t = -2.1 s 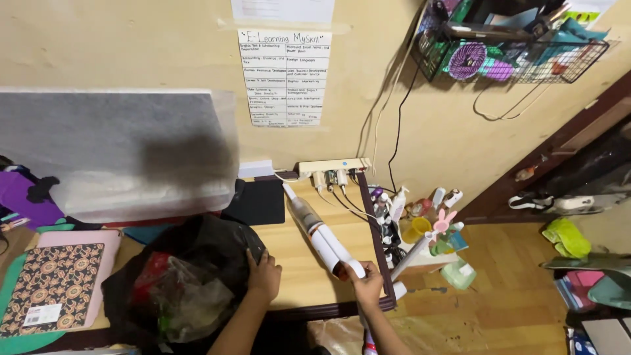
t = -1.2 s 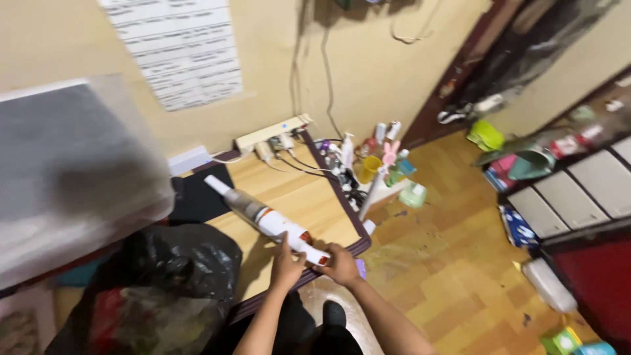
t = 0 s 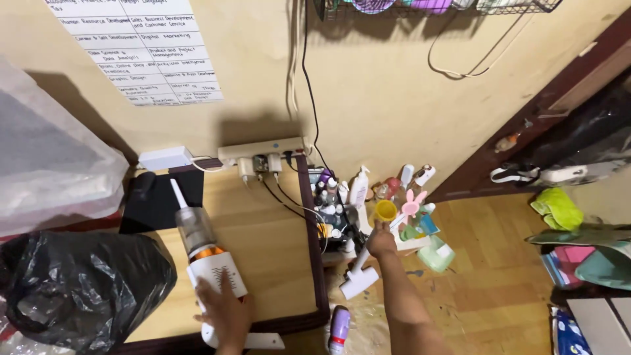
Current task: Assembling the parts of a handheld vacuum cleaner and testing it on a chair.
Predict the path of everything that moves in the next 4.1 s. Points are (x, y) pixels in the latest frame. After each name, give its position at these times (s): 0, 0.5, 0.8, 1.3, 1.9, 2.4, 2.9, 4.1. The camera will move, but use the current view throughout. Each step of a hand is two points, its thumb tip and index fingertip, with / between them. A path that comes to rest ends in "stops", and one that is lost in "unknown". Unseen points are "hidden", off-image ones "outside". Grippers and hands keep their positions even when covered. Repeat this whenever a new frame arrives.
white and copper handheld vacuum: (211, 270) (223, 273) stops
white vacuum floor head with tube: (358, 278) (353, 300) (365, 324) (327, 297) (292, 265) (331, 267) (248, 271) (233, 316)
white vacuum extension tube: (369, 247) (415, 284) outside outside outside outside outside hidden
left hand: (249, 294)/(223, 270) (342, 291)/(336, 273) (365, 324)/(372, 334) (371, 333)/outside (364, 278)/(354, 273) outside/(276, 319) (188, 354)/(172, 304) outside/(186, 304)
right hand: (372, 233)/(376, 218) (426, 279)/(433, 269) outside outside (403, 341)/(418, 311) (315, 325)/(323, 323) (257, 340)/(270, 332) (202, 320)/(227, 311)

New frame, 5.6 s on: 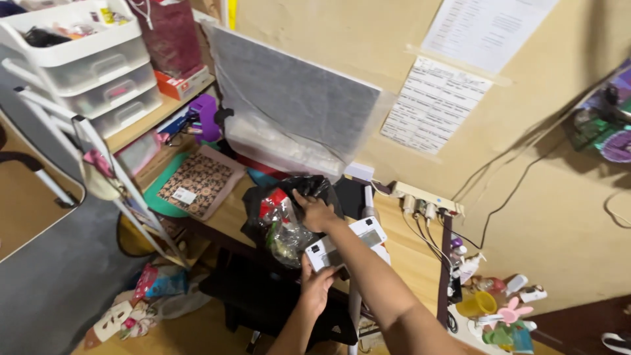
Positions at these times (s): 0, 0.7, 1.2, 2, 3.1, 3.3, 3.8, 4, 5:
white vacuum floor head with tube: (340, 248) (369, 268) (382, 280) (362, 268) (354, 259) (351, 257) (337, 260) (339, 262) (328, 253)
white vacuum extension tube: (353, 325) hidden hidden hidden (340, 352) (348, 354) (345, 352) (344, 351) (359, 352)
left hand: (332, 268)/(316, 245) (351, 281)/(338, 257) (372, 295)/(352, 266) (343, 283)/(329, 258) (337, 276)/(322, 254) (335, 275)/(318, 255) (335, 279)/(316, 254) (338, 279)/(319, 255) (293, 260)/(292, 255)
right hand: (300, 215)/(295, 194) (398, 262)/(407, 260) (397, 268)/(403, 266) (400, 252)/(403, 253) (417, 223)/(415, 224) (372, 183)/(373, 184) (310, 222)/(309, 211) (327, 216)/(325, 193) (338, 251)/(346, 229)

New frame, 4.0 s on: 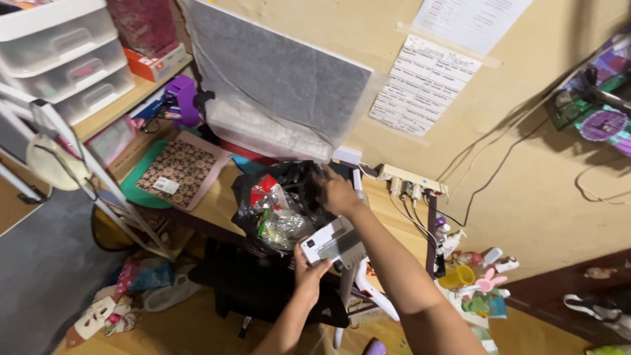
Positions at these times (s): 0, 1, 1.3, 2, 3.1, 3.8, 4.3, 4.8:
white vacuum floor head with tube: (331, 245) (320, 237) (331, 228) (409, 313) (434, 259) outside outside outside
white vacuum extension tube: (339, 330) (352, 329) (343, 318) hidden (395, 352) (395, 349) (424, 307) (360, 294)
left hand: (330, 261)/(311, 239) (284, 245)/(283, 240) (296, 235)/(290, 225) (389, 311)/(396, 285) (318, 207)/(315, 200) outside/(395, 354) (453, 309)/(446, 313) (385, 284)/(383, 287)
right hand: (318, 200)/(314, 176) (331, 235)/(338, 212) (330, 271)/(333, 251) (374, 311)/(383, 300) (413, 288)/(426, 278) outside outside outside

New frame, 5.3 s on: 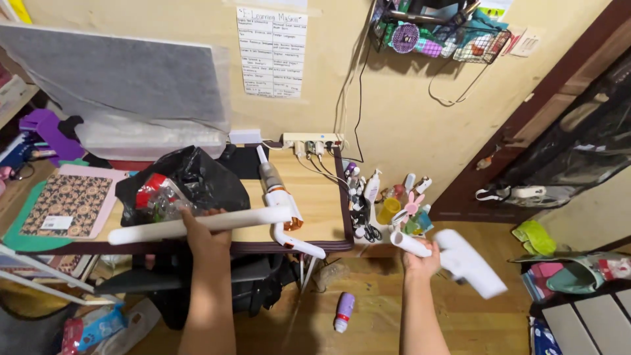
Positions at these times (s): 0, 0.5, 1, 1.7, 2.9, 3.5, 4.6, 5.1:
white vacuum floor head with tube: (461, 262) (386, 230) (371, 222) (418, 254) (497, 235) (488, 225) (435, 328) (311, 346)
white vacuum extension tube: (201, 225) (130, 177) (171, 188) (268, 222) (266, 229) (244, 223) (328, 230) (264, 261)
left hand: (179, 209)/(200, 210) (148, 163)/(130, 164) (179, 181)/(165, 174) (244, 209)/(254, 214) (246, 218)/(239, 218) (247, 210)/(250, 216) (320, 199)/(315, 201) (270, 241)/(269, 247)
right hand: (437, 240)/(432, 247) (396, 236)/(388, 237) (387, 235)/(378, 237) (388, 240)/(388, 241) (416, 233)/(415, 234) (394, 227)/(401, 226) (402, 282)/(397, 281) (289, 299)/(291, 266)

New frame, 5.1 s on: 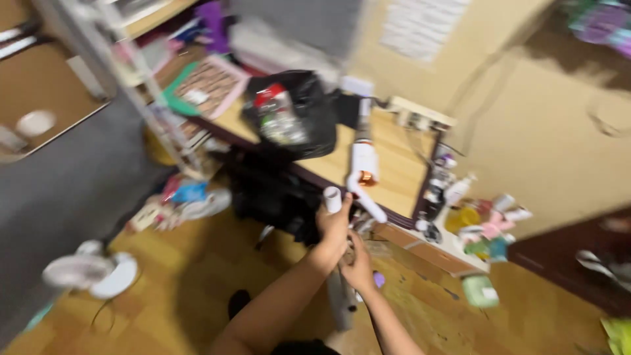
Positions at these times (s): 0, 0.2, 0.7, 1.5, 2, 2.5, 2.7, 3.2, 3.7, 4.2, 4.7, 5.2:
white vacuum floor head with tube: (341, 301) (282, 269) (173, 230) (133, 235) (165, 174) (179, 174) (167, 198) (161, 179) (164, 177) (176, 178) (182, 196) (182, 196)
white vacuum extension tube: (334, 209) (299, 210) (171, 190) (128, 197) (111, 213) (140, 223) (120, 231) (127, 210) (131, 160) (162, 134) (154, 142) (154, 142)
left hand: (348, 195)/(343, 200) (317, 200)/(306, 205) (190, 200)/(173, 187) (135, 208)/(124, 200) (157, 229)/(151, 217) unknown
right hand: (339, 253)/(353, 227) (299, 234)/(310, 209) (196, 205)/(191, 198) (153, 212)/(150, 221) (163, 196)/(168, 204) (149, 207)/(156, 213) (150, 204)/(156, 210) (162, 197)/(168, 201) (170, 176)/(165, 161) (177, 149)/(180, 139) (167, 161)/(170, 153) (220, 171)/(224, 168)

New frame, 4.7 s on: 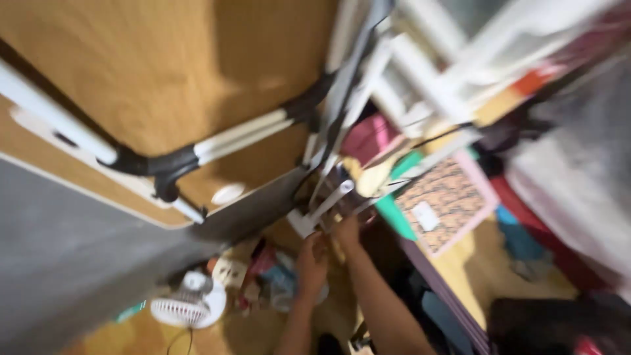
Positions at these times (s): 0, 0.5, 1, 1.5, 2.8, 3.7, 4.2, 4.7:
black plastic trash bag: (557, 325) (557, 325) (557, 325) (557, 325) (557, 325) (539, 333) (512, 291) (487, 260)
left hand: (324, 251)/(320, 232) (398, 303)/(402, 286) outside outside (597, 331)/(599, 334) (532, 319)/(494, 276) (528, 237)/(521, 225) outside/(554, 341)
right hand: (329, 211)/(335, 200) (426, 328)/(429, 321) outside outside outside outside outside outside

